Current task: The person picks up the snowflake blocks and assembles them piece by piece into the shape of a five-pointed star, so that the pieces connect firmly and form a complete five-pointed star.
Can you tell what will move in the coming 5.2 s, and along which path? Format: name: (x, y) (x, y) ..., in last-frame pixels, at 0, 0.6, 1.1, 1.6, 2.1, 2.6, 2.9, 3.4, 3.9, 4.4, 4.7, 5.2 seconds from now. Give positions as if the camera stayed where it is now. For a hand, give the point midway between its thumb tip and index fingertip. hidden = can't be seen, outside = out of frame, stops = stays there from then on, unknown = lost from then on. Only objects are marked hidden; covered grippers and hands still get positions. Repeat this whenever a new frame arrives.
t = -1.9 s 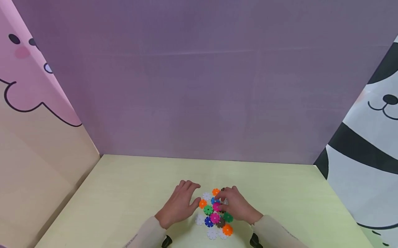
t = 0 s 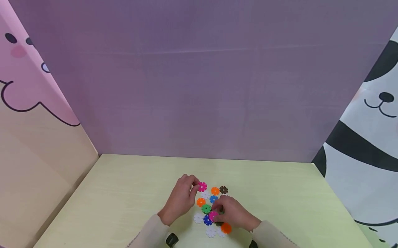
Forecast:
pink snowflake block: (203, 187) (202, 183) (206, 183) (207, 183) (209, 186) (209, 186) (211, 185) (202, 178) (202, 174) (207, 176) stops
pink snowflake block: (213, 216) (215, 192) (215, 183) (214, 183) (215, 186) (216, 186) (216, 185) (208, 172) (208, 167) (212, 169) stops
brown snowflake block: (220, 223) (220, 223) (220, 223) (220, 223) (220, 223) (220, 223) (220, 223) (221, 220) (221, 184) (216, 177) stops
left hand: (208, 185) (208, 181) (211, 181) (212, 181) (215, 183) (215, 183) (216, 181) (208, 175) (209, 172) (212, 174) stops
right hand: (219, 211) (224, 191) (226, 183) (224, 184) (228, 186) (227, 186) (226, 185) (223, 218) (226, 185) (226, 178) stops

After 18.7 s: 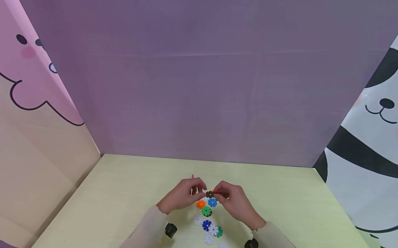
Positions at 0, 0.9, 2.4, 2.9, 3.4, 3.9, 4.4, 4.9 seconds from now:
brown snowflake block: (210, 194) (202, 181) (209, 184) (202, 177) (200, 174) (206, 177) (211, 180) (211, 180)
white snowflake block: (213, 229) (215, 224) (217, 181) (208, 171) (203, 167) (209, 169) (213, 172) (215, 173)
green snowflake block: (219, 231) (219, 231) (219, 231) (222, 225) (223, 225) (222, 183) (219, 178) (220, 178)
left hand: (212, 191) (207, 179) (215, 181) (207, 174) (205, 172) (211, 173) (215, 175) (216, 176)
right hand: (221, 193) (218, 220) (227, 182) (225, 221) (229, 223) (230, 182) (229, 177) (228, 178)

